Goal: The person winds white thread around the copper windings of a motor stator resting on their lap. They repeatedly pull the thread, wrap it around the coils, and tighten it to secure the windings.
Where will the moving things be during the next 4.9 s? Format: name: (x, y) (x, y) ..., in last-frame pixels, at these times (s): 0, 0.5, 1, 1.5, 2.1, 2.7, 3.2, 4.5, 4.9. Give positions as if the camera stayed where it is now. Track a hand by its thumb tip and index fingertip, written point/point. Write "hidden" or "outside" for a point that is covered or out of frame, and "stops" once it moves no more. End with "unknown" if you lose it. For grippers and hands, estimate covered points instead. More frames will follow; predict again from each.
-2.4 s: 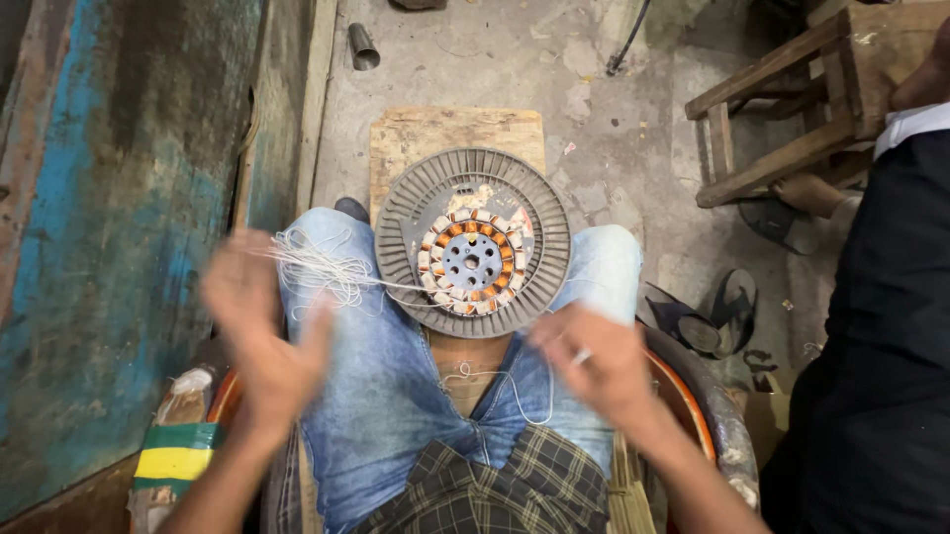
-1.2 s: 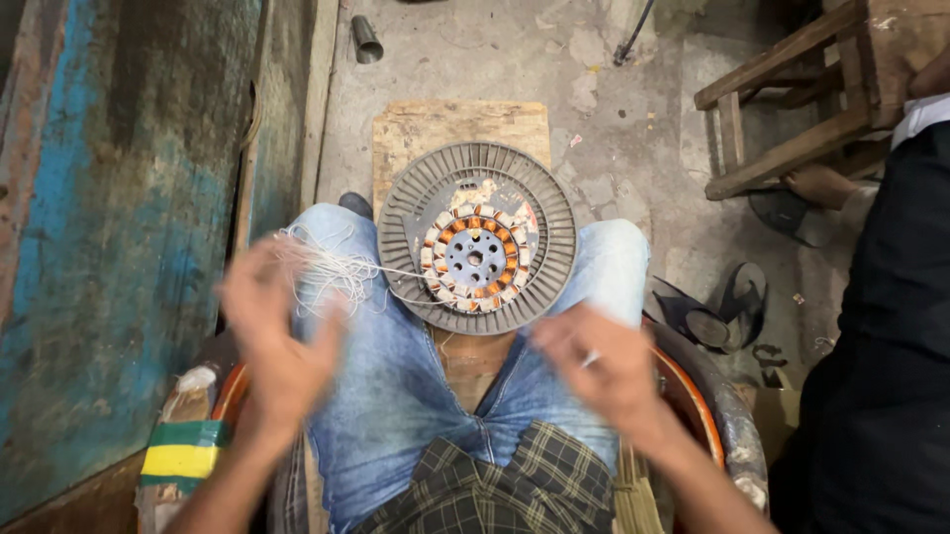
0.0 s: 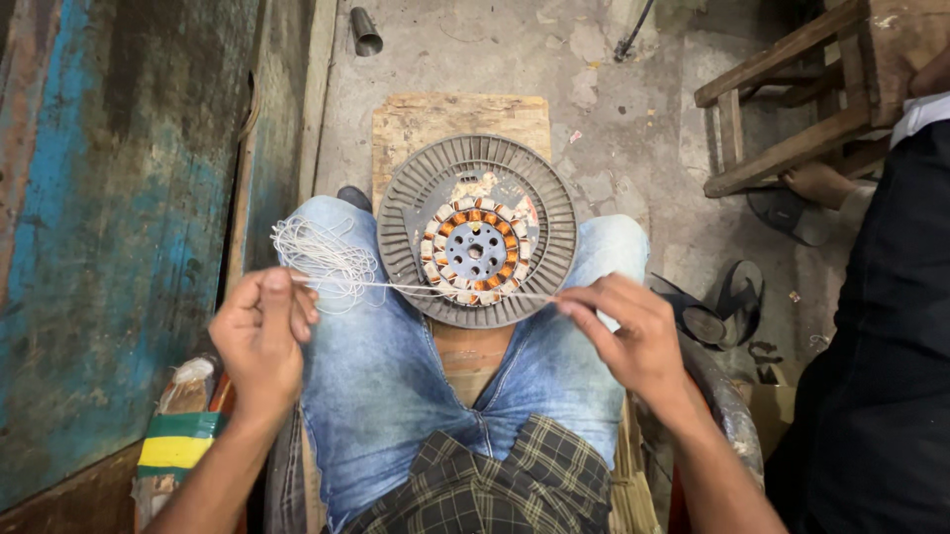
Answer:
left hand: (277, 277)/(302, 289) (430, 441)/(430, 429) (433, 346)/(425, 313) (444, 318)/(446, 303) (461, 332)/(460, 315) (475, 337)/(461, 336) (446, 304)/(434, 274) stops
right hand: (565, 307)/(564, 290) (611, 269)/(600, 255) (516, 358)/(507, 338) (523, 334)/(526, 313) (499, 342)/(497, 313) (509, 330)/(508, 316) (516, 262)/(518, 252) (519, 241)/(521, 237) (529, 238)/(532, 236)

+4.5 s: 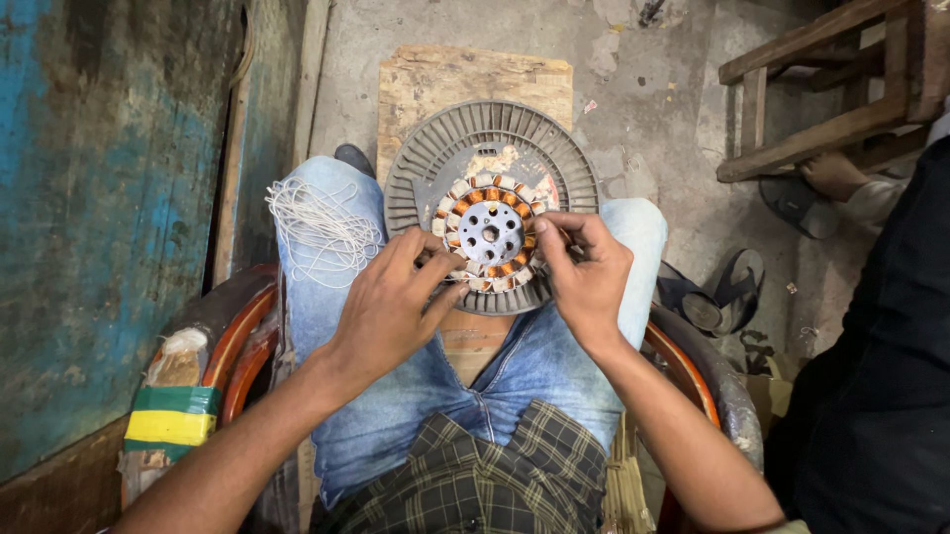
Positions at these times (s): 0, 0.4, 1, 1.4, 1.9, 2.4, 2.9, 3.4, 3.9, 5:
left hand: (462, 294)/(456, 265) (462, 293)/(454, 264) (463, 295)/(456, 265) (465, 293)/(453, 265) (463, 295)/(455, 263) (464, 288)/(454, 260) (475, 302)/(472, 288) (490, 307)/(483, 331) (475, 288)/(468, 284) (484, 309)/(465, 307)
right hand: (541, 227)/(543, 221) (552, 223)/(554, 221) (553, 220)/(554, 219) (547, 221)/(550, 218) (526, 234)/(528, 220) (524, 251)/(525, 241) (509, 310)/(516, 302) (511, 302)/(520, 293) (514, 255)/(525, 253) (524, 235)/(533, 233)

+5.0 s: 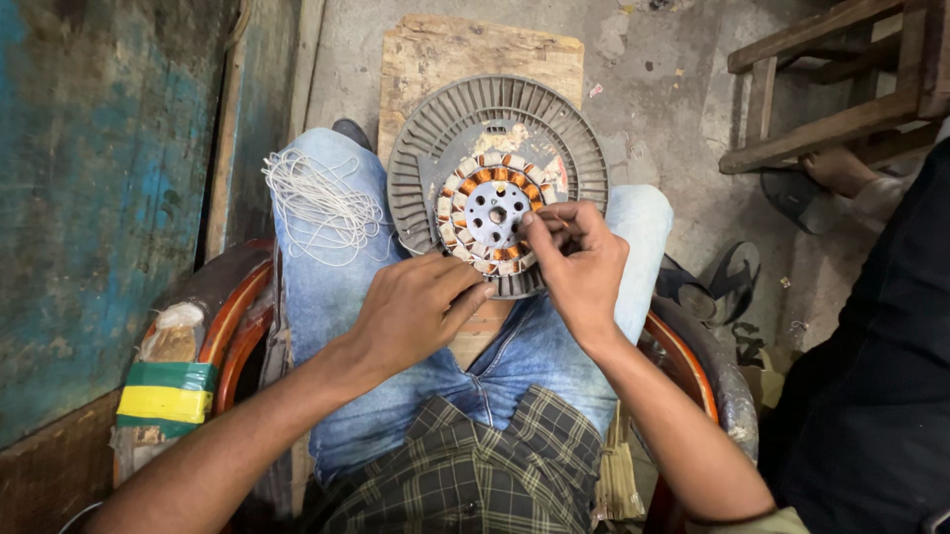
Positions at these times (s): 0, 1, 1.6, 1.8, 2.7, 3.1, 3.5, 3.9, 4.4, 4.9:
left hand: (489, 294)/(469, 291) (484, 291)/(467, 285) (488, 280)/(480, 268) (486, 293)/(482, 282) (480, 452)/(477, 438) (484, 358)/(499, 359) (491, 339)/(498, 351) (501, 378)/(484, 375) (462, 314)/(452, 291) (512, 440)/(501, 440)
right hand: (533, 219)/(541, 217) (522, 226)/(528, 216) (516, 245)/(521, 227) (507, 303)/(507, 277) (499, 330)/(496, 310) (514, 393)/(504, 386) (504, 434)/(501, 429) (508, 326)/(501, 314) outside (512, 334)/(497, 326)

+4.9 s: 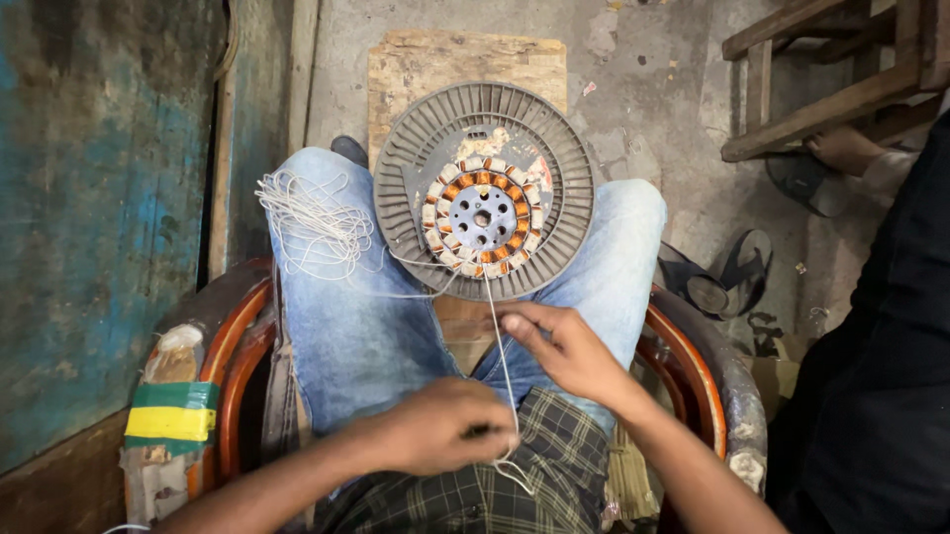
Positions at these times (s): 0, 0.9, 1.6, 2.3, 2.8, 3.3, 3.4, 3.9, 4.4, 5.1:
white thread: (316, 223) (313, 225) (314, 222) (318, 225) (315, 218) (315, 218) (317, 214) (320, 219) (492, 314) (506, 348)
left hand: (509, 442)/(500, 443) (491, 387)/(499, 380) (483, 348)/(503, 346) (474, 358)/(502, 373) (481, 348)/(505, 330) (506, 410)/(518, 401) (481, 344)/(505, 346) (492, 380)/(504, 374) (507, 424)/(506, 419) (486, 360)/(516, 354)
right hand: (504, 336)/(490, 329) (514, 447)/(491, 451) (533, 503)/(524, 509) (503, 471)/(500, 472) (520, 483)/(501, 487) (509, 409)/(496, 410) (511, 486)/(503, 488) (512, 449)/(494, 453) (514, 399)/(496, 394) (521, 469)/(511, 464)

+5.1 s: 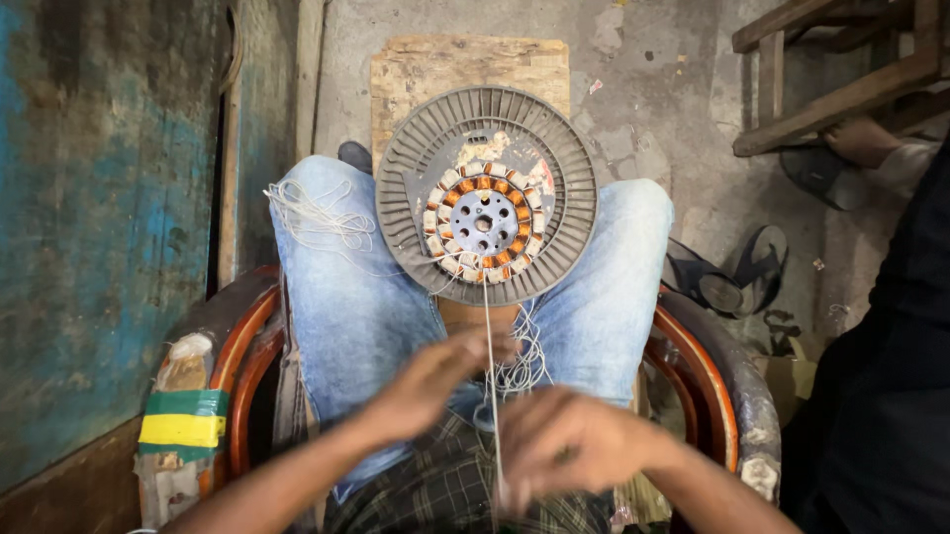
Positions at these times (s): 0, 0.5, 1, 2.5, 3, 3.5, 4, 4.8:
white thread: (508, 356) (507, 341) (514, 386) (521, 355) (525, 364) (526, 393) (520, 386) (520, 355)
left hand: (487, 367)/(518, 361) (502, 422)/(506, 419) (502, 482)/(505, 466) (501, 414)/(511, 413) (483, 354)/(507, 350) (516, 485)/(520, 472) (515, 510)/(523, 511) (512, 447)/(525, 430)
right hand: (522, 479)/(512, 473) (510, 398)/(499, 398) (509, 362)/(488, 353) (490, 452)/(492, 447) (495, 493)/(482, 493) (510, 365)/(489, 364) (501, 364)/(481, 358) (529, 429)/(514, 437)

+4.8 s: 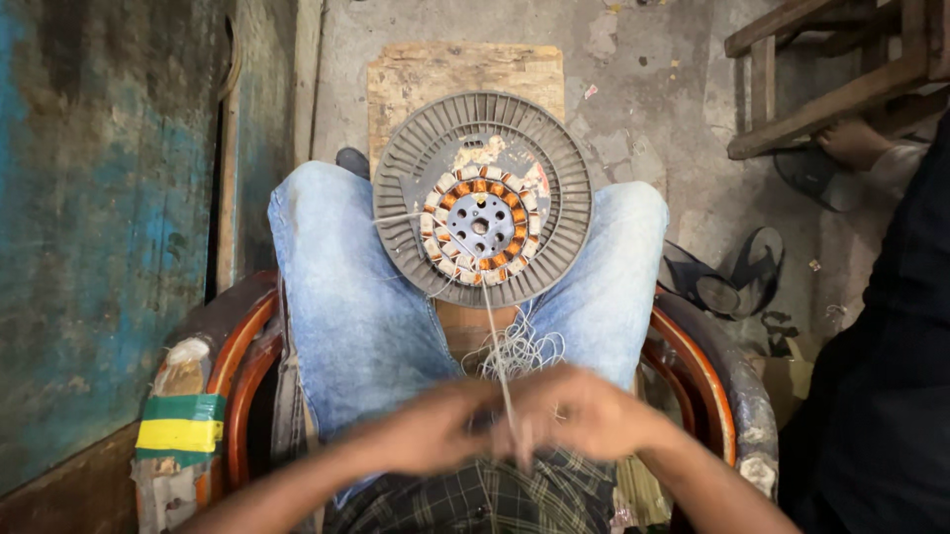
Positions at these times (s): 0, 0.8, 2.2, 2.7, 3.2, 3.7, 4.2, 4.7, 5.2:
white thread: (517, 356) (518, 370) (522, 379) (516, 385) (516, 380) (512, 379) (514, 385) (498, 378) (500, 368)
left hand: (510, 448)/(523, 431) (476, 447)/(473, 436) (443, 289)/(453, 274) (477, 270)/(479, 259) (462, 269)/(472, 251) (463, 294)/(476, 257) stops
right hand: (526, 429)/(511, 438) (559, 331)/(528, 329) (509, 333)/(496, 328) (492, 344)/(483, 342) (498, 338)/(488, 328) (494, 347)/(484, 340) (490, 362)/(481, 352) (502, 359)/(503, 376) (489, 386)/(490, 397)

